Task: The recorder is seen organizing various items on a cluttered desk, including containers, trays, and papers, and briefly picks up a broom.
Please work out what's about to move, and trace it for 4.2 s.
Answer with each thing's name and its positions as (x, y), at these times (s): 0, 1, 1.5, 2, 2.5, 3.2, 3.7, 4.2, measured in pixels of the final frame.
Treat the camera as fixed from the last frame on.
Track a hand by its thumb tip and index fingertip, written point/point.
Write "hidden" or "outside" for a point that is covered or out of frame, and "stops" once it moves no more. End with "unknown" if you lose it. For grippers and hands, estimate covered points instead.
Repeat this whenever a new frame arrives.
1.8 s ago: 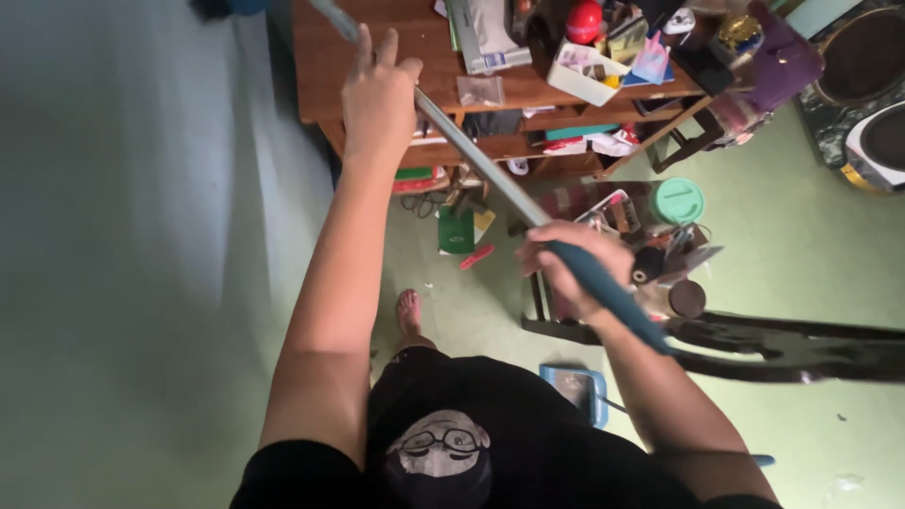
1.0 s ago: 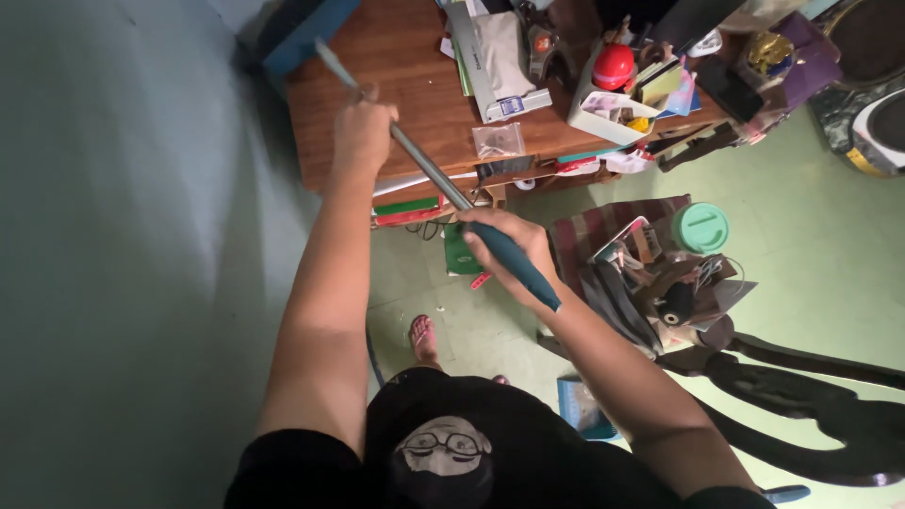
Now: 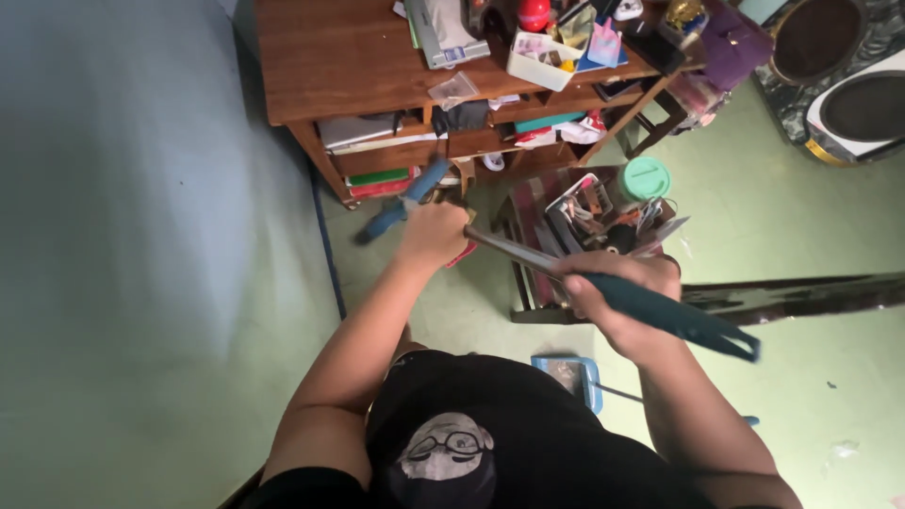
blue broom with metal handle: (509, 249) (536, 273) (489, 358) (495, 437) (560, 483) (586, 439) (581, 362) (591, 384)
left hand: (462, 231)/(457, 234) (456, 226)/(452, 230) (439, 322)/(437, 323) (468, 410)/(484, 372) (477, 429)/(482, 396) (496, 410)/(497, 375) (461, 392)/(445, 363) (449, 343)/(434, 315)
right hand: (574, 275)/(569, 266) (606, 307)/(593, 303) (544, 378)/(539, 366) (493, 436)/(505, 433) (591, 498)/(587, 503) (600, 417)/(612, 426) (597, 335)/(595, 338) (534, 372)/(533, 370)

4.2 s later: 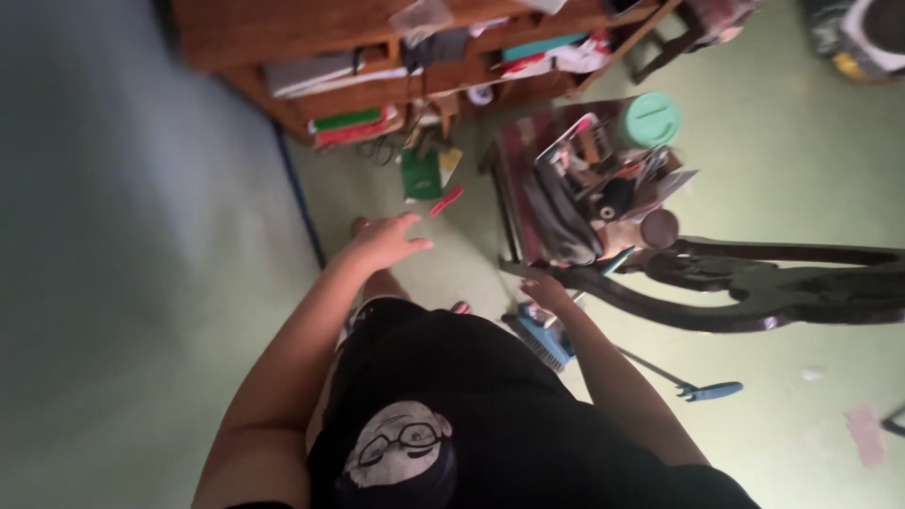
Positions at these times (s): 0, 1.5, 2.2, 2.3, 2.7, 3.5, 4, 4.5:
left hand: (427, 244)/(412, 215) (381, 95)/(367, 71) (339, 15)/(340, 10) (326, 14)/(329, 7) (326, 22)/(330, 18) outside/(309, 6) outside outside
right hand: (521, 284)/(521, 282) outside (381, 41)/(364, 2) (385, 19)/outside outside outside outside (453, 27)/(468, 11)

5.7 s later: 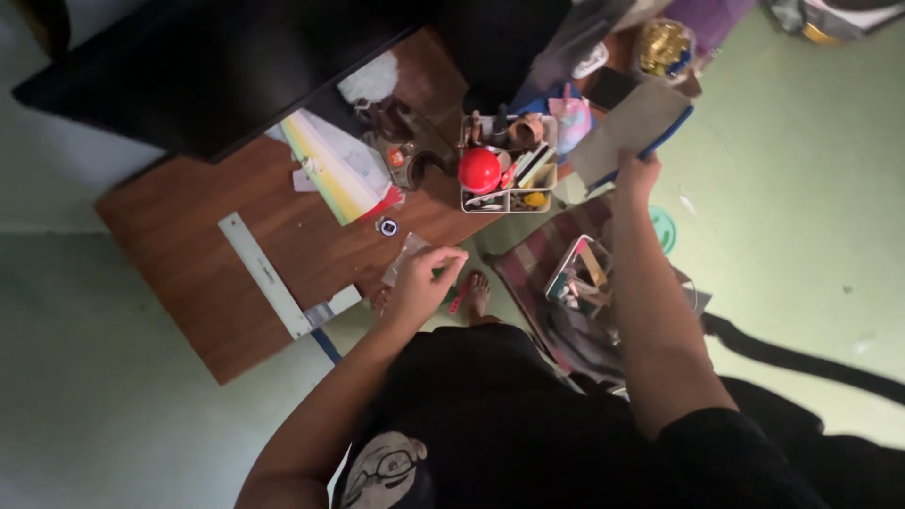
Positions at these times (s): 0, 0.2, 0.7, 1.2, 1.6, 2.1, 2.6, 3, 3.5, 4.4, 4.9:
beige pouch with blue zipper: (631, 133) (584, 86) (567, 61) stops
bundle of yellow and green paper strips: (330, 171) (330, 171) (330, 171) (330, 171) (385, 115) (354, 162) (382, 208) (352, 222) (457, 261) (574, 303) (569, 309)
left hand: (461, 263)/(462, 254) (451, 257)/(451, 247) (413, 253)/(408, 245) (385, 266)/(383, 257) (375, 267)/(373, 262) (368, 200)/(374, 197) (350, 175)/(373, 179) (395, 182)/(396, 177) (460, 266)/(465, 221) (547, 274)/(551, 263) (548, 282)/(563, 275)
right hand: (628, 144)/(631, 137) (607, 118)/(610, 116) (533, 110)/(540, 80) (394, 190)/(399, 153) (418, 163)/(430, 144) (429, 200)/(421, 184) (461, 234)/(460, 206) (423, 267)/(438, 194) (461, 259)/(464, 240) (503, 302)/(523, 254) (513, 304)/(513, 294)

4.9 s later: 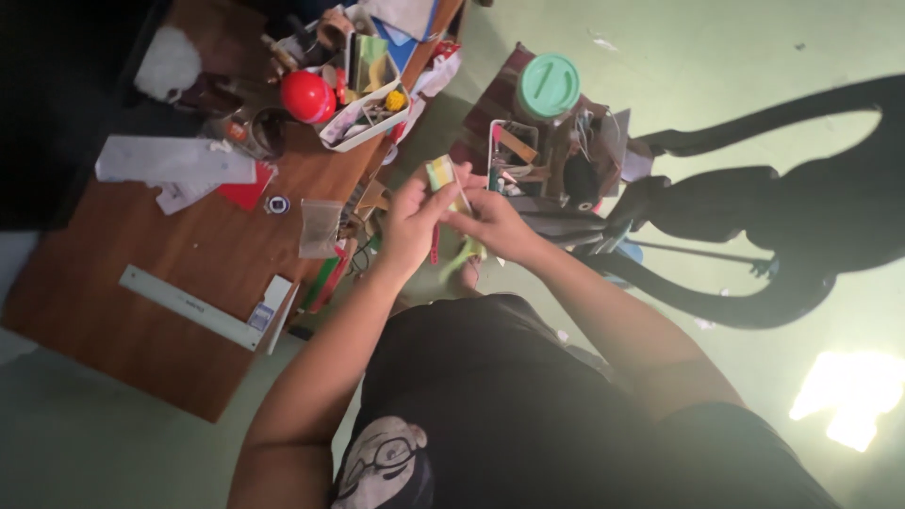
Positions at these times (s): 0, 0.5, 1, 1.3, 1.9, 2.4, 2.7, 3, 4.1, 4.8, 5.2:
bundle of yellow and green paper strips: (454, 205) (427, 214) (416, 203) (410, 193) (425, 190) (367, 203) (380, 217) (402, 207) (365, 226) (324, 224) (309, 243)
long white and clear plastic sleeve: (175, 161) (175, 161) (175, 161) (175, 161) (111, 147) (51, 280) outside outside outside outside outside
left hand: (449, 186)/(461, 168) (388, 181)/(399, 177) (294, 181)/(300, 179) (242, 150)/(254, 163) (251, 157)/(250, 156) (323, 231)/(296, 210) (291, 243)/(288, 203) (283, 210)/(294, 176) (312, 222)/(303, 190) (291, 207)/(289, 190) (258, 220)/(246, 185)
right hand: (445, 224)/(442, 214) (426, 233)/(421, 221) (393, 212)/(401, 198) (391, 204)/(398, 200) (404, 199)/(410, 198) (349, 222)/(358, 215) (364, 243)/(371, 240) (382, 216)/(379, 216) (370, 235)/(386, 238) (399, 253)/(399, 230) (393, 265)/(384, 241)

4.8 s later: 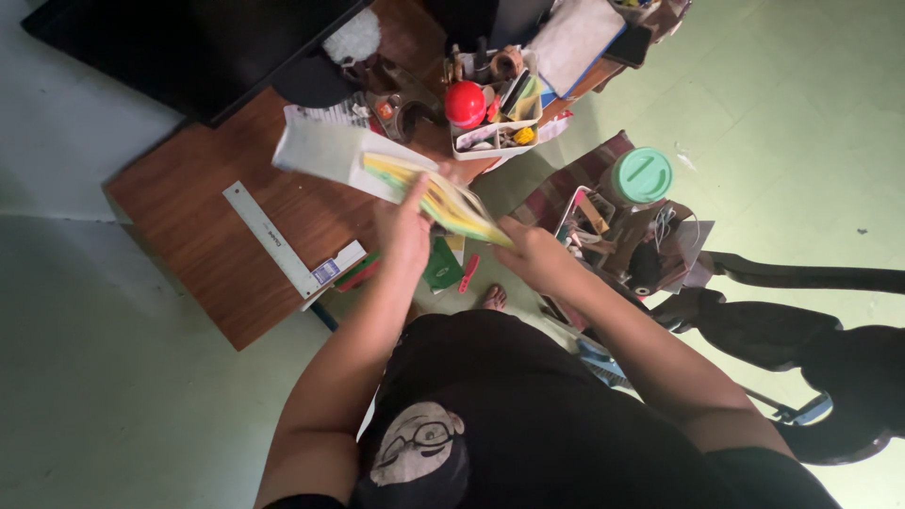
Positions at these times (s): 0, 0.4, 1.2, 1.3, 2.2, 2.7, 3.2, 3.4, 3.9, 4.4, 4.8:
bundle of yellow and green paper strips: (443, 202) (429, 212) (447, 211) (446, 209) (450, 204) (453, 205) (444, 197) (438, 190) (442, 183) (519, 199) (531, 222)
long white and clear plastic sleeve: (361, 160) (311, 153) (332, 146) (325, 141) (336, 126) (349, 132) (374, 148) (401, 155) (448, 164) (543, 188) (570, 218)
left hand: (425, 177)/(423, 164) (403, 176)/(398, 145) (399, 168)/(389, 142) (401, 167)/(390, 141) (429, 172)/(410, 149) (432, 175)/(418, 156) (443, 181)/(438, 161) (458, 190)/(456, 172) (492, 194)/(503, 180) (530, 233)/(551, 231) (533, 230)/(527, 184)
right hand: (496, 250)/(500, 232) (492, 258)/(490, 235) (499, 254)/(504, 223) (491, 257)/(505, 212) (462, 255)/(474, 201) (484, 249)/(494, 226) (502, 256)/(515, 225) (504, 251)/(514, 226) (513, 238)/(523, 213) (553, 213)/(561, 186) (565, 219)/(547, 199)

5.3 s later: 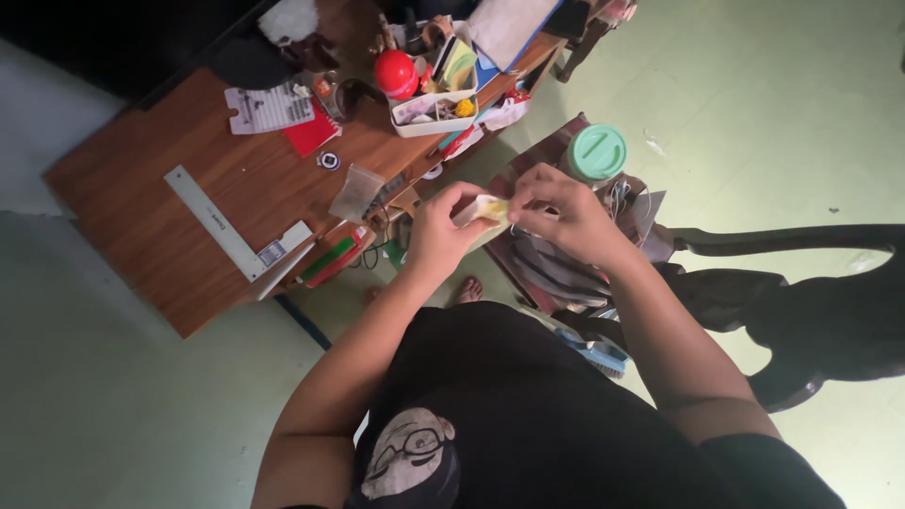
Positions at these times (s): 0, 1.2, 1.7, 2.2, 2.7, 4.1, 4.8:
bundle of yellow and green paper strips: (488, 213) (454, 223) (456, 226) (457, 231) (468, 257) (465, 261) (537, 281)
long white and clear plastic sleeve: (482, 215) (449, 225) (452, 227) (460, 230) (464, 252) (459, 257) (535, 279)
left hand: (491, 220)/(482, 197) (455, 231)/(454, 205) (451, 234)/(458, 208) (461, 244)/(465, 228) (466, 247)/(471, 237) (475, 230)/(467, 228) (543, 265)/(542, 258)
right hand: (516, 218)/(514, 212) (480, 230)/(485, 209) (478, 234)/(483, 222) (483, 241)/(492, 218) (489, 217)/(488, 218) (491, 234)/(490, 223) (550, 275)/(554, 269)

